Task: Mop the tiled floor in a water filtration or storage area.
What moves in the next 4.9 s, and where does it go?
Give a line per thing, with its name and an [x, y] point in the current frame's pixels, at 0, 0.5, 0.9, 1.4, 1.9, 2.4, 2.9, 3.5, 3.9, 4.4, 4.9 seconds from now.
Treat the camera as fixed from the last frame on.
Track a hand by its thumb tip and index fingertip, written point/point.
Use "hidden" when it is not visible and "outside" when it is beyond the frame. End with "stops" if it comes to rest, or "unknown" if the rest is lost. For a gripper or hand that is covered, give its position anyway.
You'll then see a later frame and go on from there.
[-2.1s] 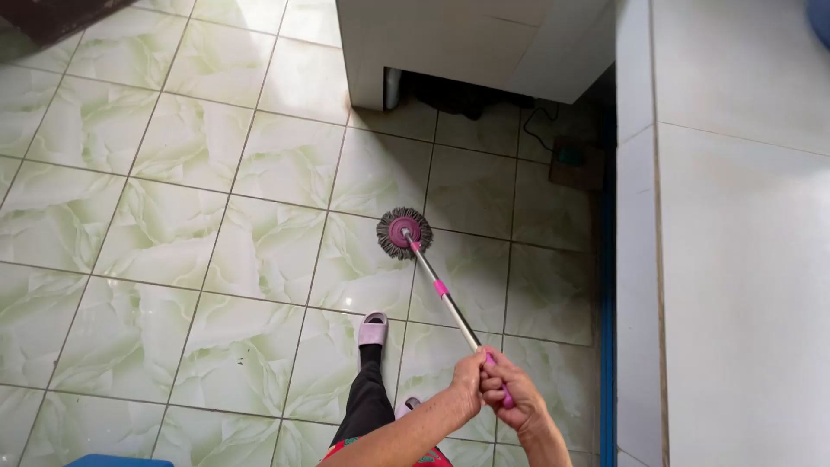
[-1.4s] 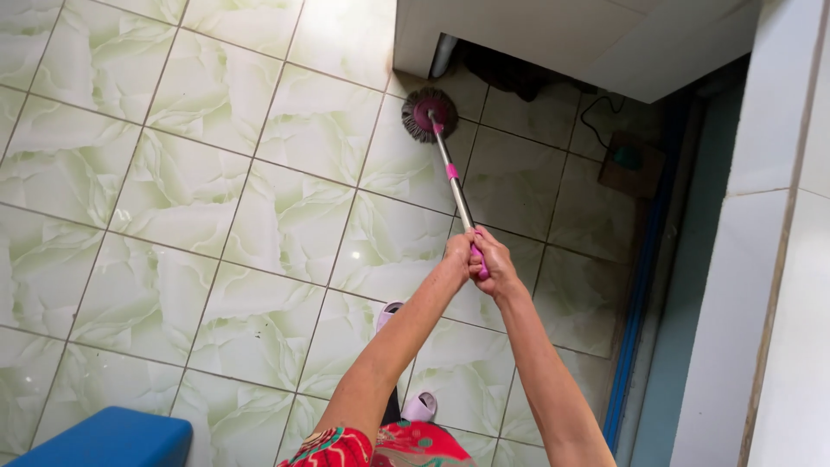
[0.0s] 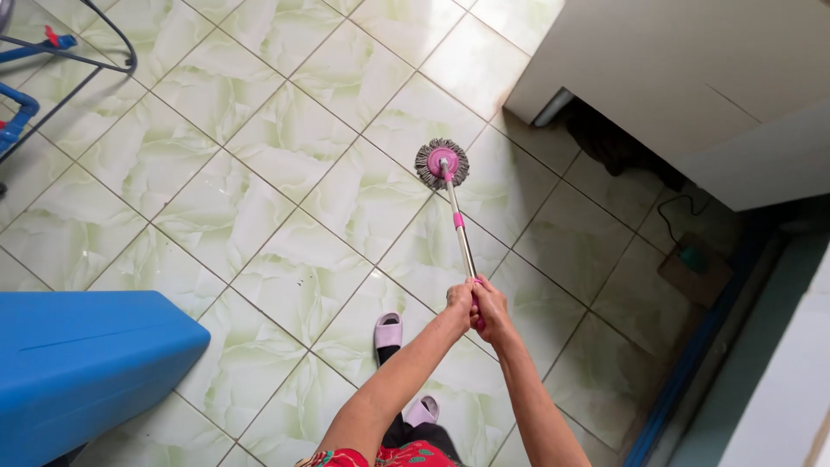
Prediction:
pink spin mop with grey head: [458, 221] [415, 267] [404, 324] [321, 207] [329, 272] [300, 269] [224, 205] [265, 300] [255, 345] [128, 276] [126, 267]
left hand: [469, 275]/[473, 292] [441, 334]/[450, 348] [450, 385]/[456, 374] [366, 250]/[362, 247] [389, 314]/[383, 306] [363, 293]/[358, 287] [283, 225]/[285, 221] [335, 319]/[328, 313] [324, 361]/[316, 355] [195, 291]/[193, 288] [194, 294]/[215, 291]
right hand: [473, 281]/[477, 273] [448, 343]/[448, 329] [460, 396]/[456, 377] [363, 252]/[364, 242] [387, 320]/[384, 308] [361, 293]/[357, 284] [276, 221]/[274, 216] [336, 319]/[329, 308] [321, 366]/[318, 354] [176, 296]/[180, 286] [178, 298]/[176, 301]

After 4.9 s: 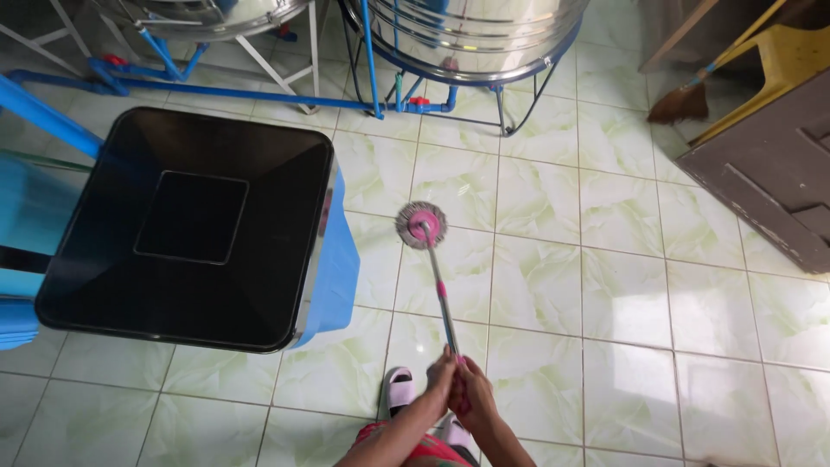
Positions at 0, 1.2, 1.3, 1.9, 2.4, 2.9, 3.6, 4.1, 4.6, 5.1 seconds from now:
pink spin mop with grey head: [441, 289] [458, 103] [458, 107] [441, 135] [436, 106] [450, 141] [384, 79] [427, 119] [350, 118] [304, 127]
left hand: [452, 349]/[459, 359] [473, 153]/[467, 152] [470, 159]/[467, 156] [464, 188]/[458, 186] [461, 157]/[456, 154] [500, 177]/[489, 178] [417, 108]/[432, 110] [485, 121]/[501, 117] [405, 121]/[412, 117] [353, 141]/[359, 142]
right hand: [461, 361]/[455, 358] [481, 141]/[478, 142] [479, 147]/[477, 148] [474, 179]/[471, 180] [468, 145]/[467, 147] [506, 168]/[500, 171] [431, 94]/[425, 98] [495, 94]/[487, 102] [409, 99]/[401, 105] [357, 117]/[351, 123]

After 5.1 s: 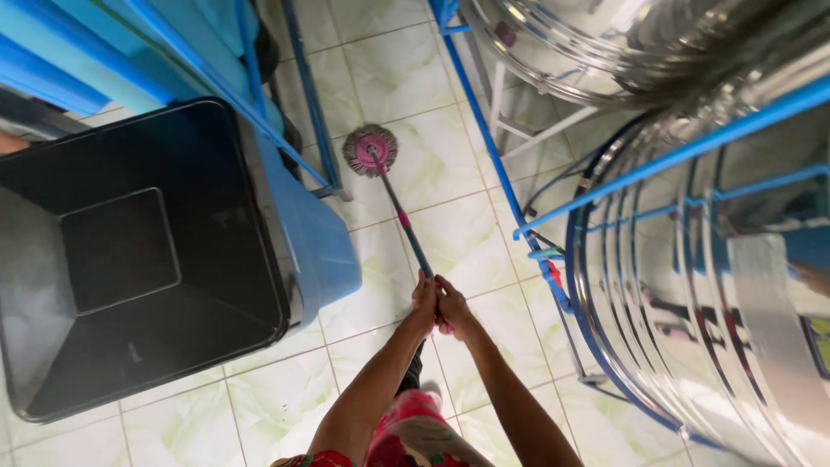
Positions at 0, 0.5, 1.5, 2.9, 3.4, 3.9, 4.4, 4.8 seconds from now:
pink spin mop with grey head: [405, 222] [494, 326] outside outside outside outside outside outside
left hand: [427, 275]/[435, 278] [494, 405]/[484, 385] outside outside outside outside outside outside
right hand: [436, 286]/[434, 276] [499, 426]/[496, 412] outside outside outside outside outside outside

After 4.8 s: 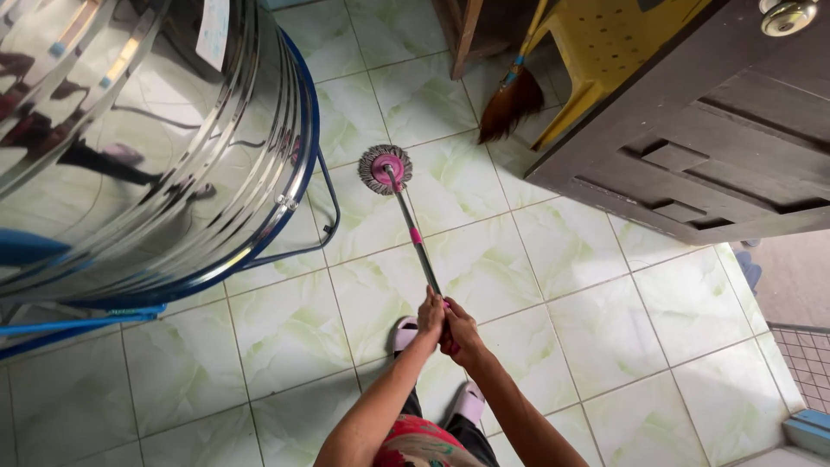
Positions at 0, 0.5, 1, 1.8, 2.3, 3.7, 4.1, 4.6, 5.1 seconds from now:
pink spin mop with grey head: [415, 236] [488, 321] [468, 267] [491, 300] [518, 430] [401, 380] [410, 425] outside outside
left hand: [439, 294]/[430, 285] [526, 391]/[509, 375] [489, 325]/[481, 314] [534, 383]/[509, 369] outside [469, 431]/[445, 421] outside/[473, 450] outside outside
right hand: [448, 306]/[442, 296] [544, 414]/[532, 395] [497, 339]/[492, 328] [533, 391]/[530, 371] outside [464, 462]/[459, 436] outside outside outside

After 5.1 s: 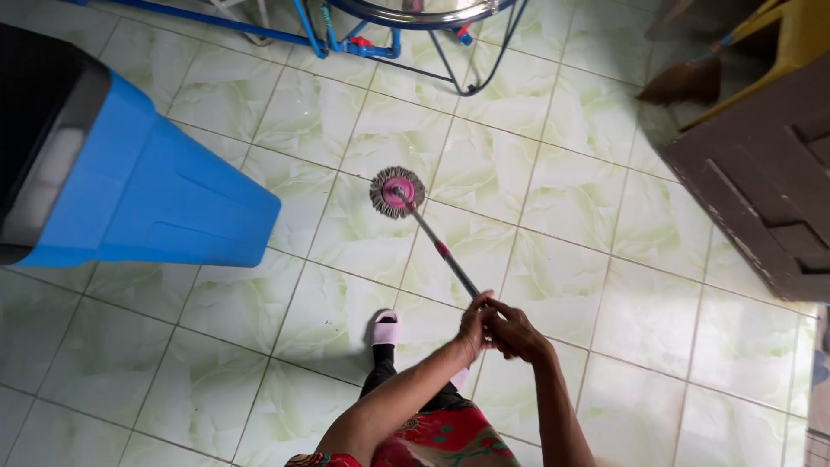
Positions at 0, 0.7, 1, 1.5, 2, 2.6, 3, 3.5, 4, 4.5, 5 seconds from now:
pink spin mop with grey head: [441, 249] [449, 332] [429, 323] [332, 192] [404, 194] [438, 162] [346, 133] [254, 103] [368, 123] [357, 132] [302, 103]
left hand: [494, 309]/[493, 293] [536, 383]/[528, 362] [511, 369]/[509, 354] [393, 235]/[354, 230] [486, 230]/[452, 236] [531, 161]/[495, 183] [422, 131]/[422, 139] [315, 118]/[305, 138] [437, 125]/[436, 138] [424, 134]/[423, 133] [365, 107]/[352, 119]
right hand: [489, 316]/[483, 310] [537, 402]/[526, 380] [509, 392]/[499, 379] [394, 243]/[383, 227] [485, 228]/[477, 223] [530, 164]/[519, 162] [428, 134]/[412, 130] [310, 104]/[303, 106] [449, 100]/[435, 104] [439, 105]/[426, 107] [382, 90]/[370, 91]

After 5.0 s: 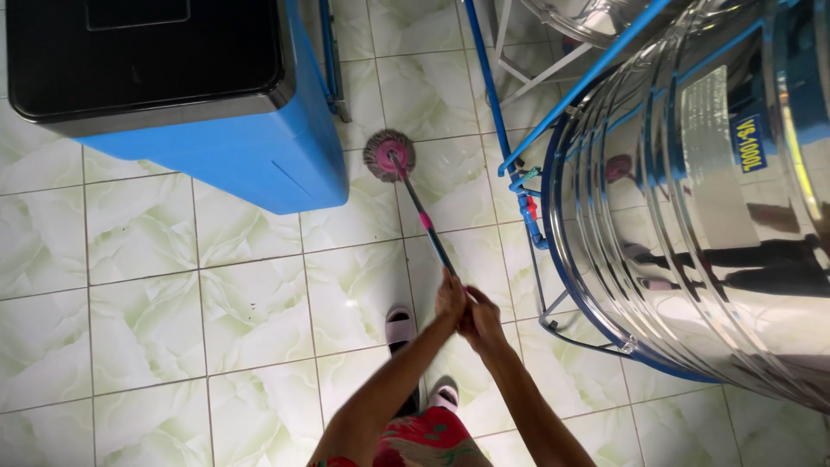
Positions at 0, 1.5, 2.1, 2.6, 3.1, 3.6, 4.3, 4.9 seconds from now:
pink spin mop with grey head: [425, 221] [413, 362] [307, 286] [364, 284] [279, 278] [371, 297] [216, 364] [324, 342]
left hand: [456, 276]/[443, 265] [478, 395]/[472, 393] [382, 308]/[379, 305] [453, 271]/[445, 268] [352, 252]/[338, 262] [446, 275]/[430, 282] [281, 318]/[272, 327] [382, 272]/[382, 263]
right hand: [468, 302]/[465, 285] [501, 427]/[484, 406] [381, 325]/[366, 310] [454, 290]/[446, 281] [350, 266]/[341, 269] [463, 289]/[450, 287] [277, 341]/[274, 343] [396, 297]/[371, 297]

